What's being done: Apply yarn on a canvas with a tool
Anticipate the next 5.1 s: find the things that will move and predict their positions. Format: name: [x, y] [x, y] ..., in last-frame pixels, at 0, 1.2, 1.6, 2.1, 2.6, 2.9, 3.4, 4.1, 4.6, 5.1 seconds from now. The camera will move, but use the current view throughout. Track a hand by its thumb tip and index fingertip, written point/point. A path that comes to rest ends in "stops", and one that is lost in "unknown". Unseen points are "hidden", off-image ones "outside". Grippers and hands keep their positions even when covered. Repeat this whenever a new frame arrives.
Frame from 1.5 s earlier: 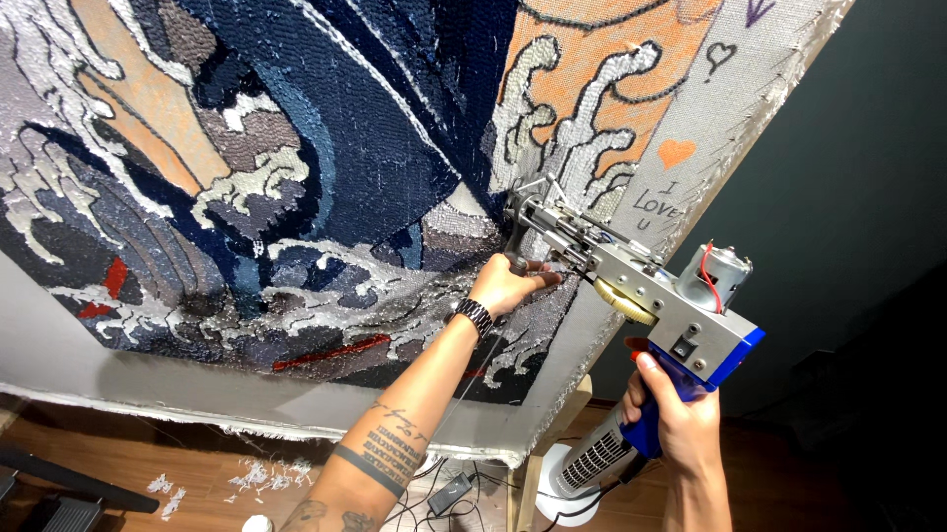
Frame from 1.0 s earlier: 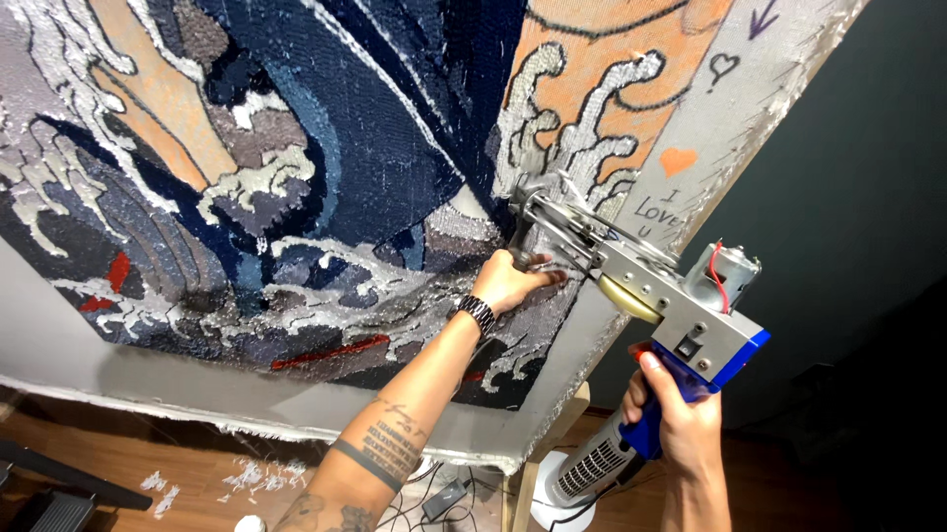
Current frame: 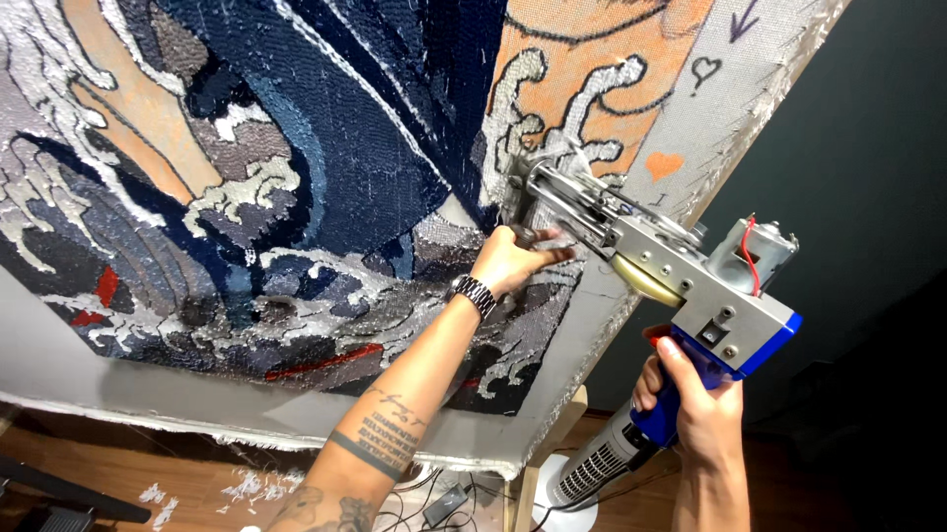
silver and blue tufting gun: [678, 279] [691, 326] [672, 321] [661, 310] [645, 310] [645, 306] [649, 299] [652, 294] [662, 288] [674, 278]
left hand: [573, 249]/[560, 241] [579, 307]/[572, 305] [569, 304]/[559, 298] [562, 298]/[553, 293] [556, 288]/[545, 278] [555, 282]/[544, 271] [560, 272]/[547, 257] [561, 270]/[546, 258] [564, 254]/[550, 244] [568, 246]/[551, 232]
right hand: [663, 338]/[649, 340] [696, 398]/[676, 376] [674, 390]/[657, 370] [658, 380]/[646, 364] [633, 368]/[622, 360] [632, 366]/[622, 367] [634, 359]/[625, 360] [638, 356]/[625, 359] [650, 345]/[635, 347] [653, 338]/[639, 341]

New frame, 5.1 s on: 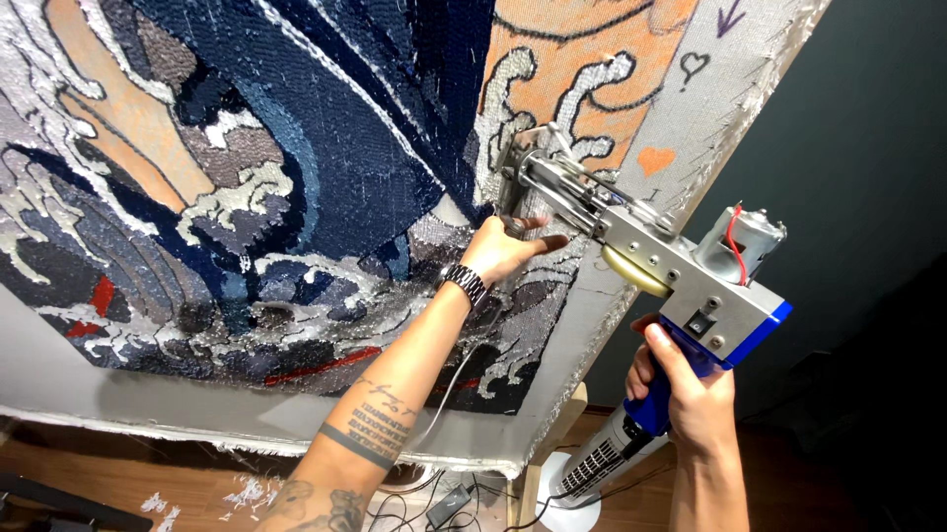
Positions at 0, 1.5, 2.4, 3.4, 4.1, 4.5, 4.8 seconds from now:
silver and blue tufting gun: [667, 270] [693, 330] [662, 321] [641, 313] [660, 321] [664, 328] [668, 330]
left hand: [562, 242]/[545, 229] [560, 307]/[545, 323] [565, 304]/[548, 302] [554, 291]/[542, 287] [559, 291]/[550, 300] stops
right hand: [648, 330]/[634, 334] [695, 403]/[668, 377] [660, 391]/[655, 398] [629, 376]/[628, 381] [651, 390]/[640, 386] [657, 393]/[640, 382] [661, 397]/[645, 389]

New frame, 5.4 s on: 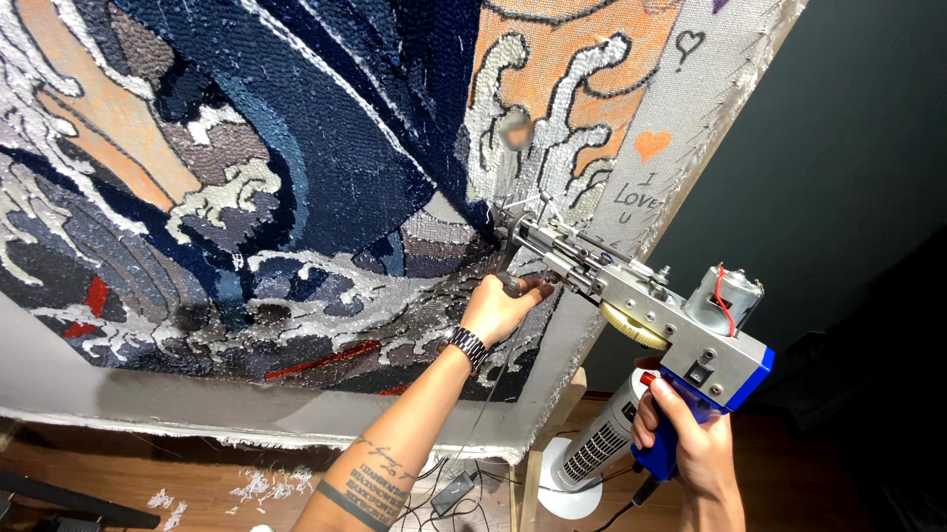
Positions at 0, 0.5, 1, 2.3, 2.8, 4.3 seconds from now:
silver and blue tufting gun: [661, 316] [650, 304] [632, 299] [639, 292] [638, 288] [662, 261]
left hand: [550, 287]/[544, 294] [547, 278]/[533, 293] [541, 267]/[534, 273] [548, 260]/[521, 269] [547, 260]/[534, 258] [559, 224]/[542, 220]
right hand: [656, 383]/[644, 390] [643, 369]/[629, 364] [621, 360]/[626, 374] [623, 349]/[632, 358] [626, 348]/[616, 349] [643, 318]/[631, 323]

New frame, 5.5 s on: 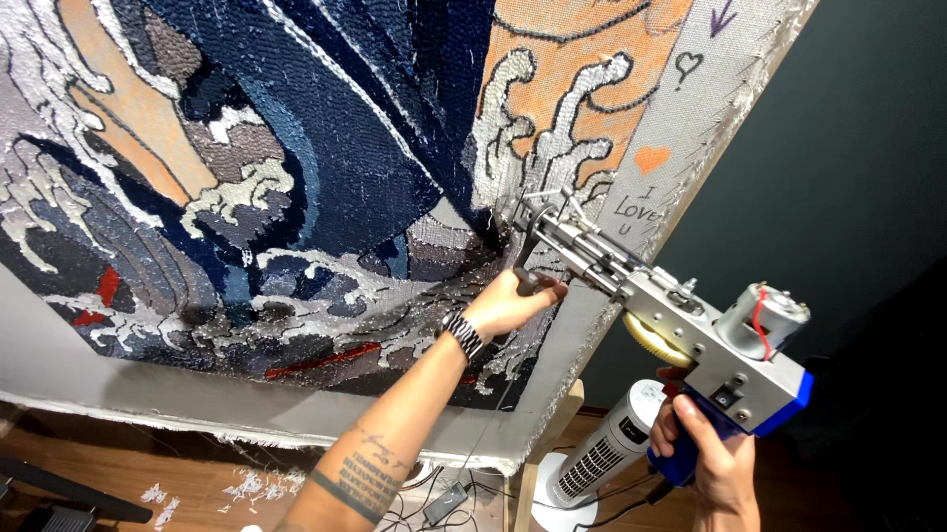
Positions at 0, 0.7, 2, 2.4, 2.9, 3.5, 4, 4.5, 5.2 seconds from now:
silver and blue tufting gun: [684, 334] [656, 328] [634, 310] [636, 303] [644, 292] [657, 278] [667, 266] [689, 281] [696, 324]
left hand: [570, 296]/[564, 299] [545, 296]/[545, 301] [526, 272]/[532, 280] [532, 258]/[528, 280] [534, 245]/[528, 267] [540, 230]/[528, 256] [545, 221]/[530, 243] [554, 248]/[554, 251] [557, 303]/[546, 312]
right hand: [680, 397]/[660, 373] [650, 393]/[635, 376] [617, 367]/[606, 365] [622, 359]/[610, 359] [628, 348]/[615, 348] [633, 335]/[623, 341] [647, 324]/[635, 331] [672, 347]/[650, 340] [692, 393]/[667, 365]

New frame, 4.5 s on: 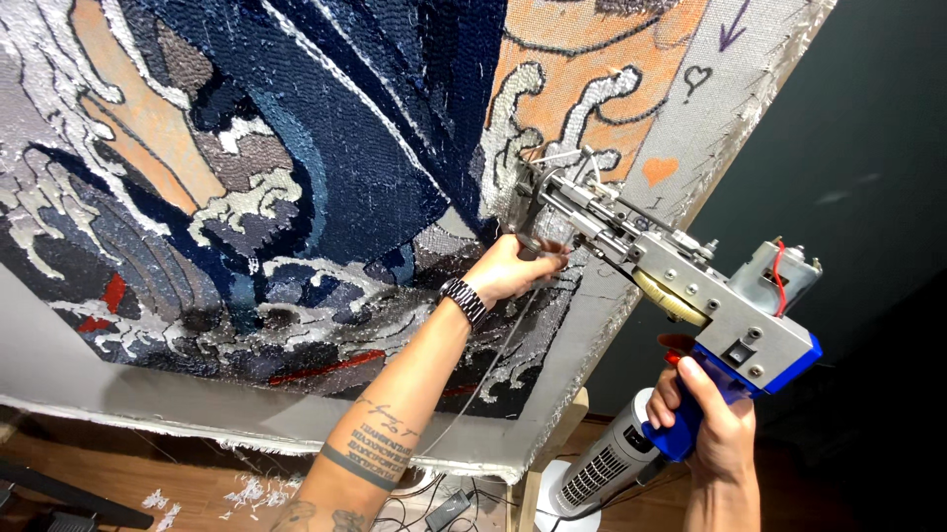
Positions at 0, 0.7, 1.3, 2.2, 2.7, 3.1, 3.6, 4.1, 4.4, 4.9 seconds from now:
silver and blue tufting gun: [700, 294] [708, 338] [674, 333] [646, 325] [611, 341] [669, 367] [708, 401] [699, 398] [685, 391] [693, 398]
left hand: [564, 260]/[563, 262] [565, 315]/[555, 323] [563, 326]/[537, 325] [550, 298]/[542, 296] [542, 288]/[535, 283] [553, 319]/[555, 323] [514, 233]/[491, 216] [519, 267]/[513, 267] [514, 235]/[484, 192] [530, 221]/[521, 167]
right hand: [684, 361]/[661, 354] [705, 409]/[679, 379] [668, 404]/[661, 411] [632, 389]/[628, 399] [605, 403]/[605, 384] [655, 430]/[662, 431] [694, 462]/[707, 451] [683, 465]/[703, 445] [674, 458]/[690, 461] [680, 467]/[693, 441]

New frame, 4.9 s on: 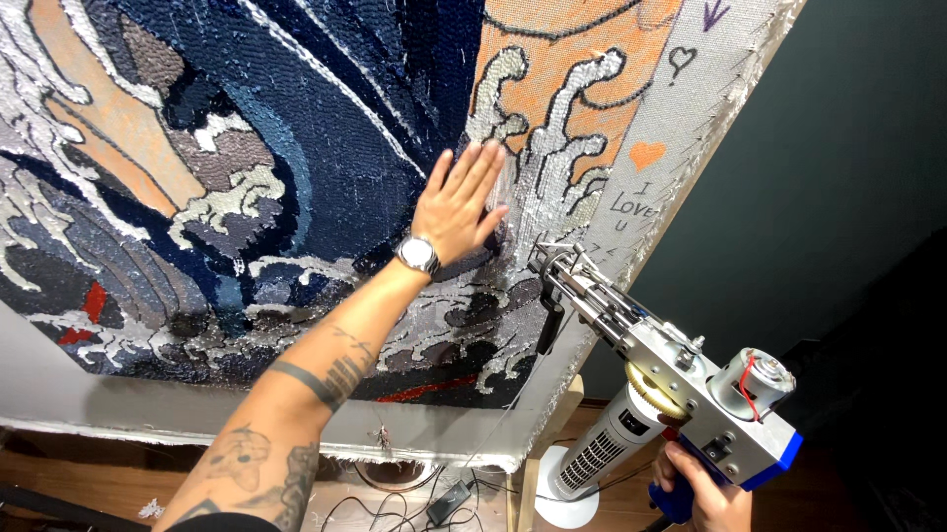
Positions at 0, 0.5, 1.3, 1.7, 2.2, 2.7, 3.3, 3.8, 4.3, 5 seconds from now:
silver and blue tufting gun: [682, 377] [680, 372] [655, 337] [647, 327] [644, 323] [630, 312] [631, 309] [624, 309] [643, 321] [654, 335]
left hand: [515, 209]/[504, 154] [498, 287]/[508, 245] [543, 312]/[540, 302] [533, 302]/[526, 295] [526, 295]/[525, 298] [517, 280]/[505, 300] [510, 274]/[502, 292] [509, 271]/[500, 295] [530, 289]/[525, 269] [529, 297]/[527, 308]
right hand: [672, 445]/[684, 418] [672, 440]/[685, 448] [646, 407]/[650, 396] [637, 393]/[627, 374] [635, 389]/[624, 374] [616, 374]/[616, 363] [615, 375]/[613, 366] [614, 375]/[608, 369] [636, 389]/[622, 367] [647, 403]/[651, 419]

